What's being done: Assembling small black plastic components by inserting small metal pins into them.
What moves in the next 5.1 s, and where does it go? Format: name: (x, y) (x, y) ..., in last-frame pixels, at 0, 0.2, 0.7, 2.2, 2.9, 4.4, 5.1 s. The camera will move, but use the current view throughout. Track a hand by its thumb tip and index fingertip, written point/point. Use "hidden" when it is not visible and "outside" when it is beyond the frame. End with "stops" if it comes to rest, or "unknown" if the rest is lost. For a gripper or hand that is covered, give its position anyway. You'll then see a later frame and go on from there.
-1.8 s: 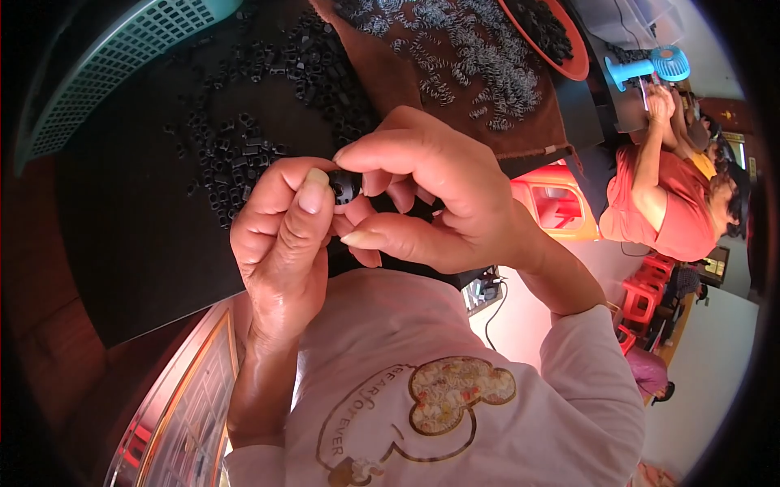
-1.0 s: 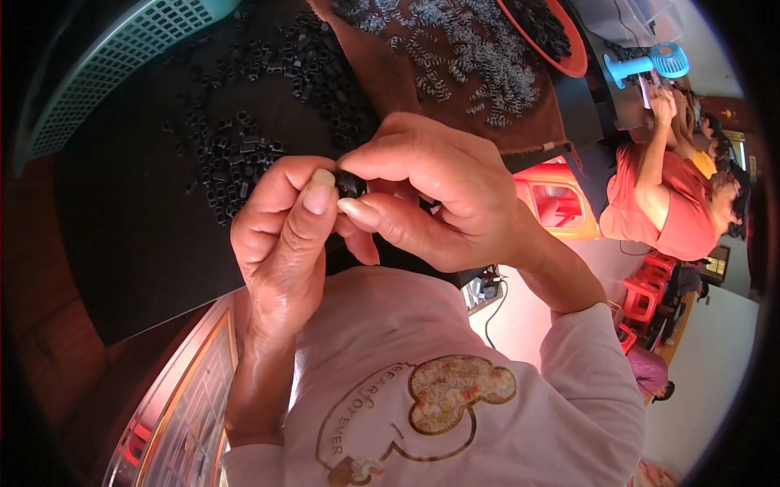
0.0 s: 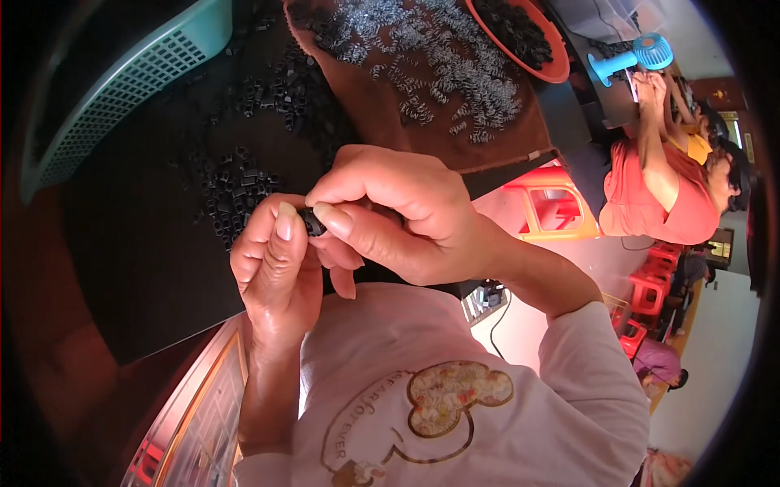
black plastic cord-lock housing: (311, 222) (313, 223) (326, 228) (336, 229) stops
left hand: (270, 213)/(326, 213) (272, 215)/(322, 214) (295, 219)/(331, 230) (310, 221)/(338, 228) (307, 219)/(341, 223) (315, 220)/(345, 232) (314, 223)/(344, 235)
right hand: (335, 214)/(338, 224) (341, 212)/(332, 215) (419, 115)/(413, 106) (394, 68)/(403, 62) (317, 144)/(313, 132) (307, 144)/(308, 130) (318, 152)/(306, 138)

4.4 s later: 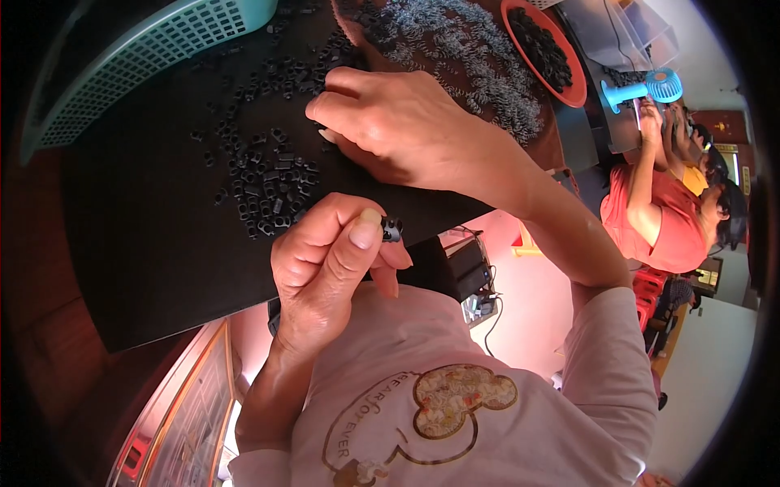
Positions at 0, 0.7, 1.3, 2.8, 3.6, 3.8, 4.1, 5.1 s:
black plastic cord-lock housing: (389, 229) (386, 232) (386, 232) (382, 234) (383, 231) (382, 231) (376, 230) (360, 211)
small black plastic plunger: hidden hidden hidden hidden (393, 156) (408, 164) (410, 167) (392, 216)
left hand: (364, 217)/(388, 232) (363, 221)/(386, 235) (361, 221)/(386, 232) (354, 227)/(385, 234) (356, 222)/(383, 220) (355, 219)/(382, 218) (346, 221)/(376, 222) (319, 202)/(363, 200)
right hand: (345, 139)/(349, 125) (354, 148)/(346, 132) (346, 150)/(341, 133) (330, 161)/(334, 151) (398, 166)/(392, 149) (408, 181)/(413, 167) (411, 187)/(415, 169) (416, 215)/(414, 206)

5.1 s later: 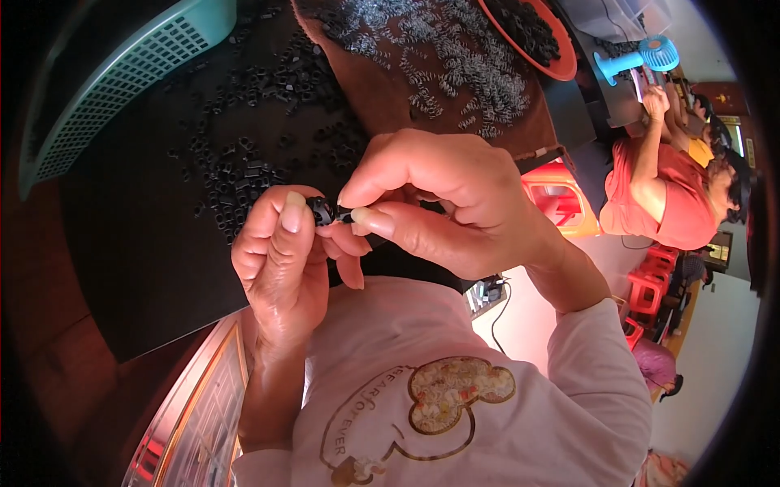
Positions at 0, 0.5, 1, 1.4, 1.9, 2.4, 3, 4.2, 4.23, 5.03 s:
black plastic cord-lock housing: (319, 212) (328, 221) (322, 234) (337, 230) (351, 221) (346, 221) (336, 222) (355, 236) (355, 236) (352, 188)
small black plastic plunger: (345, 215) (342, 222) (333, 234) (347, 230) (362, 220) (355, 222) (347, 224) hidden hidden hidden
left hand: (277, 207)/(323, 200) (294, 210)/(326, 205) (295, 222)/(323, 221) (311, 219)/(334, 224) (329, 204)/(348, 224) (327, 208)/(341, 220) (316, 215)/(336, 217) (342, 235)/(359, 239) (343, 235)/(359, 240) (321, 205)/(351, 208)
right hand: (371, 212)/(366, 203) (367, 223)/(370, 218) (352, 241)/(354, 232) (365, 240)/(364, 230) (382, 225)/(378, 223) (380, 228)/(371, 229) (379, 225)/(369, 233) (386, 229)/(393, 225) (389, 227)/(397, 226) (351, 237)/(374, 188)

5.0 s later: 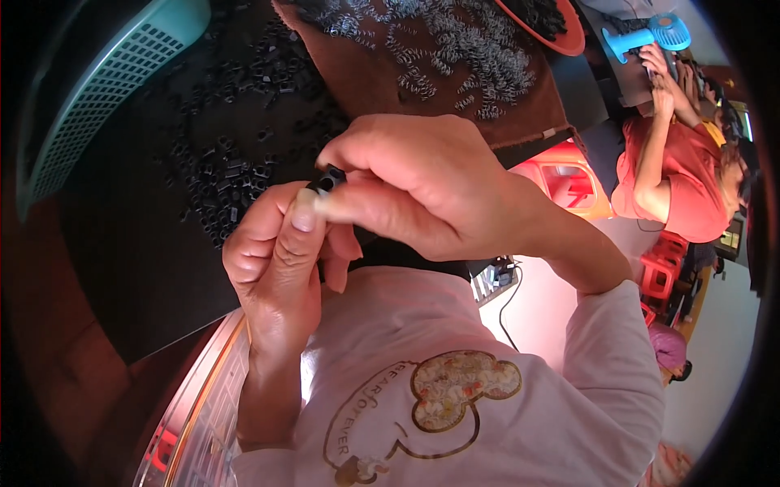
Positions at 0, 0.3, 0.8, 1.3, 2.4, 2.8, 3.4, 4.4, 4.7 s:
black plastic cord-lock housing: (329, 181) (333, 201) (348, 214) hidden hidden hidden hidden hidden hidden
left hand: (296, 203)/(332, 203) (307, 209)/(340, 196) (330, 216)/(354, 209) (360, 223)/(377, 222) (223, 235)/(217, 202) (113, 153)/(98, 144) (158, 115)/(144, 92) (315, 257)/(306, 221) (334, 246)/(332, 216)
right hand: (328, 236)/(353, 181) (332, 237)/(357, 180) (345, 233)/(366, 195) (559, 14)/(566, 3) (491, 10)/outside outside (249, 15)/(236, 18) (248, 83)/(249, 67) (254, 91)/(227, 75)

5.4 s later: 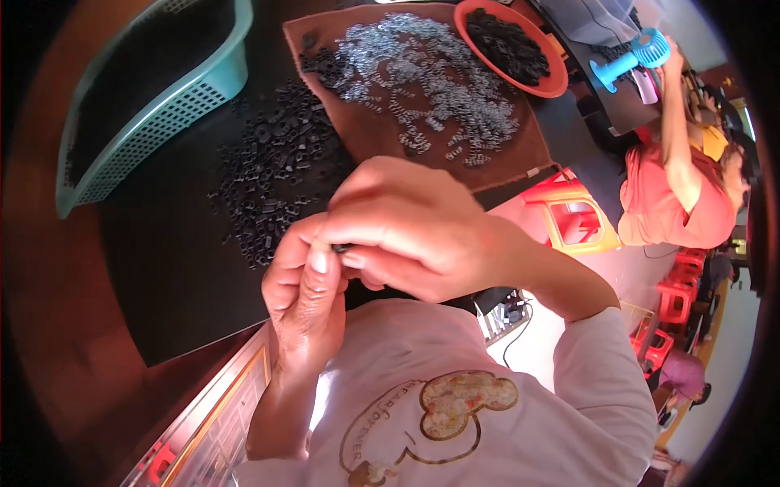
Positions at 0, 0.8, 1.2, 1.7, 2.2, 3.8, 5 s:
small metal spring: hidden hidden (395, 118) (341, 223) hidden hidden hidden
small black plastic plunger: hidden hidden hidden hidden hidden (336, 229) (354, 234)
left hand: (312, 257)/(349, 219) (325, 242)/(354, 254) (312, 236)/(350, 252) (295, 229)/(339, 231) (301, 238)/(342, 241) (295, 235)/(338, 249) (316, 234)/(348, 242)
right hand: (351, 251)/(321, 232) (419, 94)/(412, 86) (407, 125)/(394, 115) (346, 237)/(337, 224) (361, 256)/(335, 230) (351, 229)/(340, 219) (368, 239)/(372, 235)

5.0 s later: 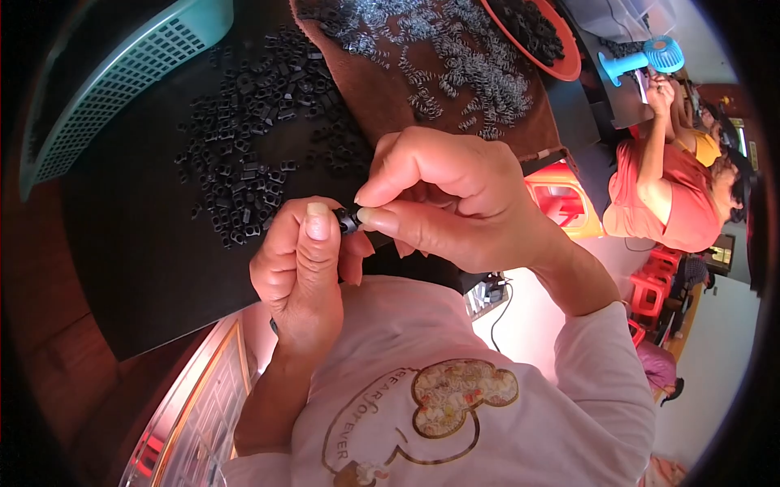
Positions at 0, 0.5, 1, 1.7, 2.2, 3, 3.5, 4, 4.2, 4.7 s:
black plastic cord-lock housing: (344, 222) (365, 226) (366, 220) (374, 211) (377, 225) hidden hidden hidden hidden hidden
small black plastic plunger: (358, 212) (376, 221) (380, 211) hidden hidden hidden hidden hidden hidden hidden
left hand: (310, 210)/(346, 219) (333, 211)/(357, 221) (343, 215)/(362, 221) (356, 213)/(378, 225) (361, 213)/(389, 226) (374, 222)/(393, 228) (384, 227)/(394, 236) (381, 230)/(394, 234) (383, 229)/(395, 233) (383, 227)/(388, 232)
right hand: (377, 219)/(382, 213) (391, 231)/(399, 226) (388, 227)/(389, 213) (370, 255)/(374, 191) (376, 237)/(401, 212) (557, 34)/(557, 15) (354, 42)/(337, 30) (286, 87)/(281, 79) (291, 93)/(281, 84) (291, 102)/(278, 87)

